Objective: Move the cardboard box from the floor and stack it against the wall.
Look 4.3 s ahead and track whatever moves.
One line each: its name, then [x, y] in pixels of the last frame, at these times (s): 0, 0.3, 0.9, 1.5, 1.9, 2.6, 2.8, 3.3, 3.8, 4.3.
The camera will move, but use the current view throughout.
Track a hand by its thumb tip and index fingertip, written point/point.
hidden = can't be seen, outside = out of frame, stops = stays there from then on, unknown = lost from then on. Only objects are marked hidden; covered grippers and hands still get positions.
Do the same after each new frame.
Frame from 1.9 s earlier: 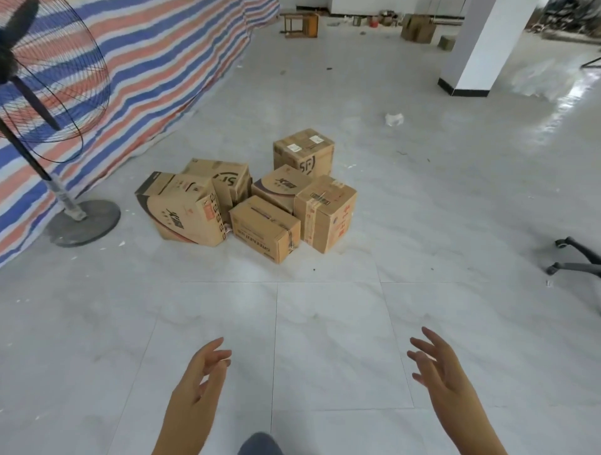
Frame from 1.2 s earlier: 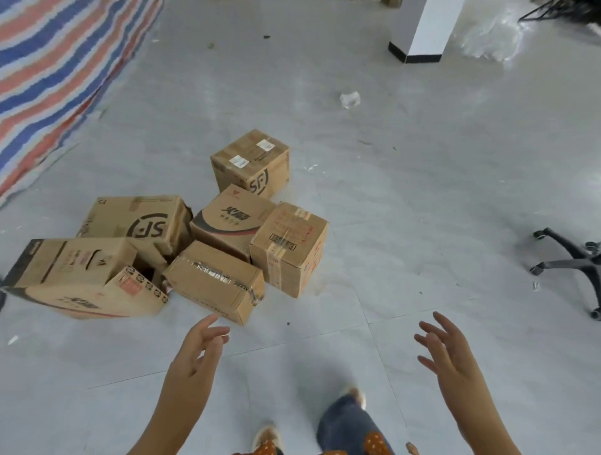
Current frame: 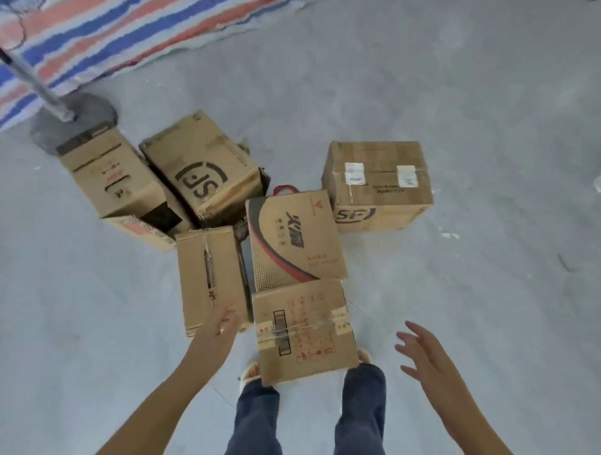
cardboard box with red print and barcode: [304, 331] [304, 331] [312, 345] [314, 361] [289, 345] outside outside outside hidden hidden
left hand: [238, 313]/[242, 300] [265, 313]/[254, 311] [273, 322]/[267, 322] [246, 336]/[235, 333] [181, 419]/[165, 401] outside outside unknown
right hand: [406, 338]/[402, 323] [365, 302]/[366, 300] [346, 312]/[341, 315] [383, 313]/[379, 322] [355, 272]/[348, 248] outside outside unknown

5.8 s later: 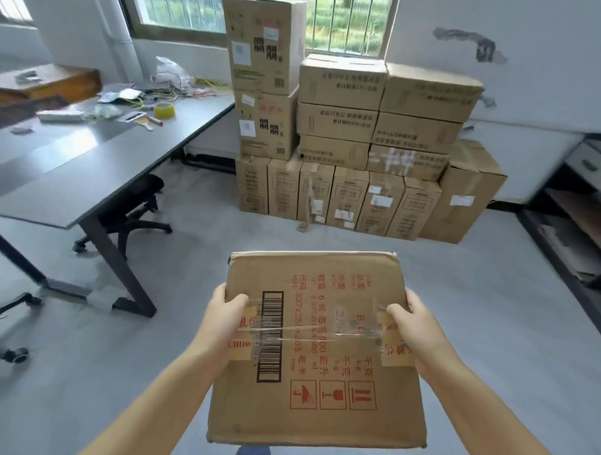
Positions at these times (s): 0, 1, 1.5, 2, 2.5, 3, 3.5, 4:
cardboard box with red print and barcode: [316, 347] [327, 35] outside [341, 4] [332, 27] [325, 28] stops
left hand: [245, 296]/[247, 283] [290, 13]/outside outside outside [309, 25]/[301, 21] [307, 33]/[300, 26] [305, 32]/[304, 22] [310, 58]/[314, 51]
right hand: [392, 306]/[382, 284] [371, 12]/[375, 0] outside outside [351, 38]/[357, 21] [343, 32]/[347, 26] [345, 29]/[353, 24] [347, 61]/[358, 66]

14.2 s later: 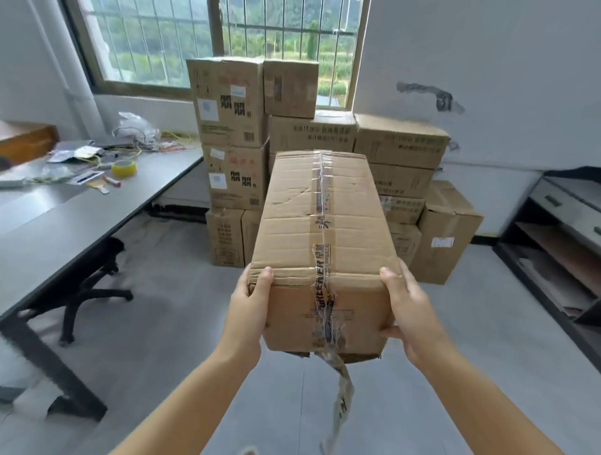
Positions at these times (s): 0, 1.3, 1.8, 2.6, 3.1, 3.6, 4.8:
long narrow cardboard box with printed tape: [323, 253] [350, 71] [339, 95] [336, 100] [338, 100] [338, 100] hidden
left hand: [266, 266]/[266, 255] [332, 61]/[327, 61] [325, 75]/[320, 70] [322, 98]/[315, 87] [324, 92]/[326, 82] [342, 114]/[347, 115] [357, 275]/[362, 280]
right hand: [384, 265]/[391, 249] [372, 65]/[375, 61] [355, 76]/[359, 78] [350, 97]/[353, 91] [360, 87]/[366, 86] [376, 126]/[393, 135] [232, 265]/[228, 326]

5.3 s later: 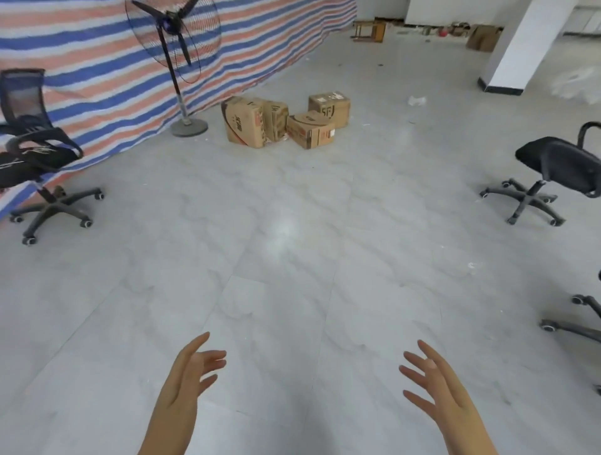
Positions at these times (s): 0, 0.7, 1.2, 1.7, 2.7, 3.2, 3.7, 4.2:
left hand: [210, 359]/[214, 337] [253, 150]/[253, 163] [258, 112]/[264, 110] [288, 75]/[288, 82] [312, 41]/[312, 45] [309, 53]/[309, 55] [315, 81]/[315, 83] [307, 127]/[304, 131]
right hand: [435, 377]/[409, 338] [357, 154]/[356, 160] [343, 98]/[342, 116] [352, 75]/[353, 95] [358, 35]/[358, 48] [353, 35]/[352, 51] [343, 71]/[342, 75] [331, 120]/[332, 124]

